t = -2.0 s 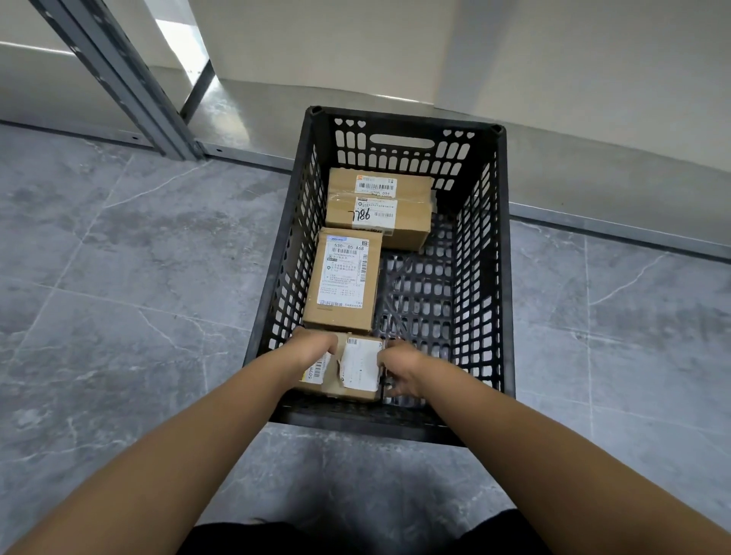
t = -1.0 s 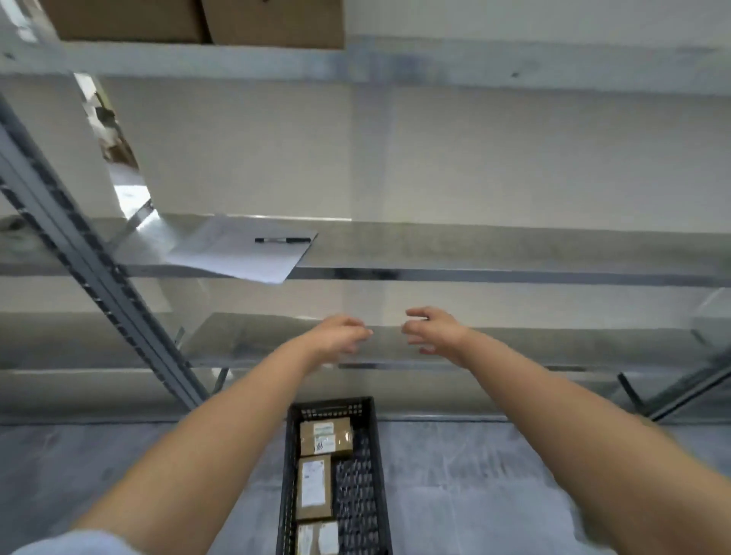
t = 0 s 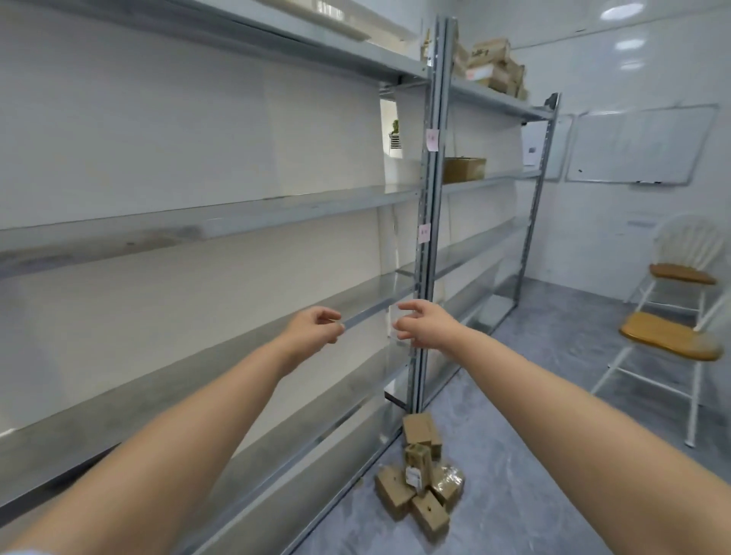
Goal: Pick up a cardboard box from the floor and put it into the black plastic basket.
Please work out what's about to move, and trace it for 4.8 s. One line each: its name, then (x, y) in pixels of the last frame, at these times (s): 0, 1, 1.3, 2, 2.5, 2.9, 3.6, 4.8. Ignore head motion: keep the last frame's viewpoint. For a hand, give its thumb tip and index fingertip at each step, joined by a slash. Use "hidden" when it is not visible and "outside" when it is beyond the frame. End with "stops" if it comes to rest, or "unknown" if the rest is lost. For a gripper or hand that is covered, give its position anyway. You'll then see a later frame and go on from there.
cardboard box with black Chinese print: (418, 467) (418, 467) (418, 467) (418, 467) (417, 469) (427, 410) (411, 256) (404, 292)
left hand: (341, 328)/(340, 319) (459, 262)/(456, 260) (444, 271)/(440, 270) (421, 400)/(416, 403) (418, 458)/(425, 465) (433, 395)/(421, 403) (427, 242)/(418, 236) (426, 273)/(410, 293)
right hand: (394, 323)/(396, 307) (483, 263)/(483, 258) (467, 274)/(465, 272) (440, 394)/(434, 393) (422, 448)/(420, 456) (430, 389)/(431, 394) (435, 257)/(424, 258) (406, 249)/(392, 259)

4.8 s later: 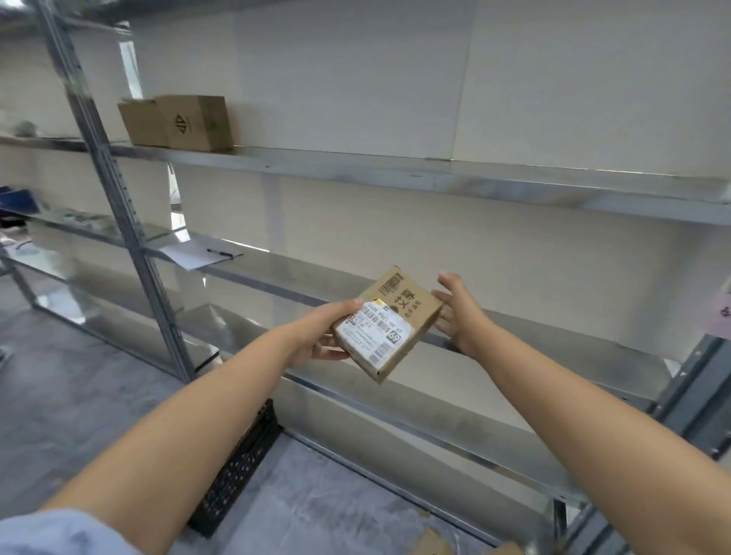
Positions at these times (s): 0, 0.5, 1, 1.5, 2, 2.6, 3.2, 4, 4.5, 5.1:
cardboard box with black Chinese print: (387, 324) (224, 295) (131, 303) (142, 273) (177, 317) (211, 429) (228, 444) (224, 444) (225, 439) (206, 420)
left hand: (364, 307)/(362, 323) (210, 277)/(235, 290) (122, 294)/(144, 294) (141, 273)/(151, 270) (186, 321)/(196, 324) (218, 432)/(223, 432) (233, 452)/(240, 449) (230, 453)/(237, 446) (233, 452)/(242, 445) (209, 428)/(215, 427)
right hand: (436, 273)/(430, 279) (255, 288)/(253, 293) (167, 297)/(163, 308) (170, 275)/(166, 280) (201, 329)/(200, 332) (227, 440)/(230, 438) (239, 456)/(249, 453) (233, 456)/(249, 449) (229, 455)/(244, 443) (215, 436)/(228, 433)

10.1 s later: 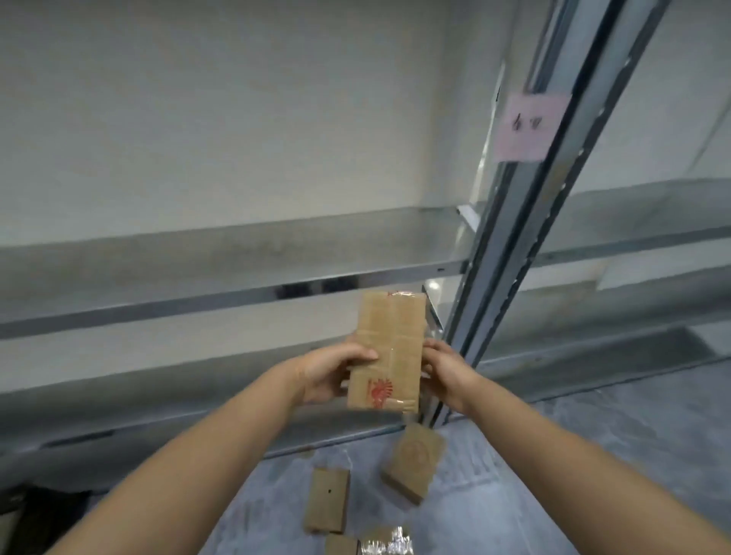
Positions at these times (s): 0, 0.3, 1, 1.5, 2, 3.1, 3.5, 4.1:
cardboard box with yellow-cornered white label: (387, 350) (347, 178) outside outside outside hidden hidden outside
left hand: (383, 367)/(390, 354) (377, 176)/(311, 189) outside outside outside unknown
right hand: (411, 351)/(406, 350) (419, 153)/(374, 176) outside/(340, 4) outside outside unknown

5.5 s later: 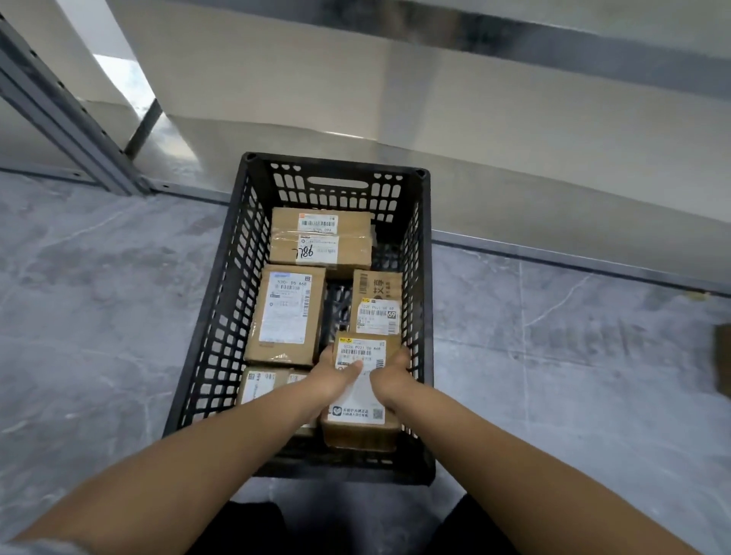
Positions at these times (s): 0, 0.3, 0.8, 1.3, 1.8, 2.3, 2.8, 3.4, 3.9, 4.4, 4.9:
cardboard box with yellow-cornered white label: (362, 389) (364, 386) (365, 388) (444, 388) (444, 388) hidden hidden hidden hidden hidden hidden
left hand: (362, 361)/(346, 347) (358, 387)/(341, 357) (359, 389)/(347, 364) (455, 95)/(391, 103) unknown
right hand: (371, 361)/(399, 347) (378, 377)/(401, 359) (378, 368)/(372, 360) (572, 110)/(528, 109) unknown

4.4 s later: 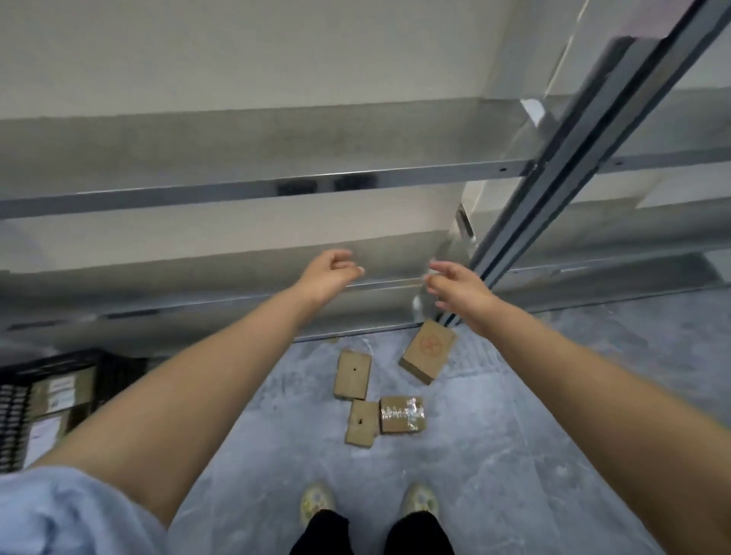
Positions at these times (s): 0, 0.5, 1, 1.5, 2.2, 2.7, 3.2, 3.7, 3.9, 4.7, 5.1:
cardboard box with torn white label: (352, 374) (352, 374) (354, 374) (353, 352) (331, 25) outside outside outside (29, 111) outside outside
left hand: (364, 269)/(353, 256) (347, 362)/(340, 353) (345, 387)/(340, 380) (341, 348)/(336, 348) (233, 4)/(310, 71) outside outside outside outside unknown
right hand: (422, 278)/(427, 264) (379, 363)/(385, 353) (359, 387)/(362, 379) (369, 348)/(371, 337) outside/(310, 2) outside outside outside outside unknown

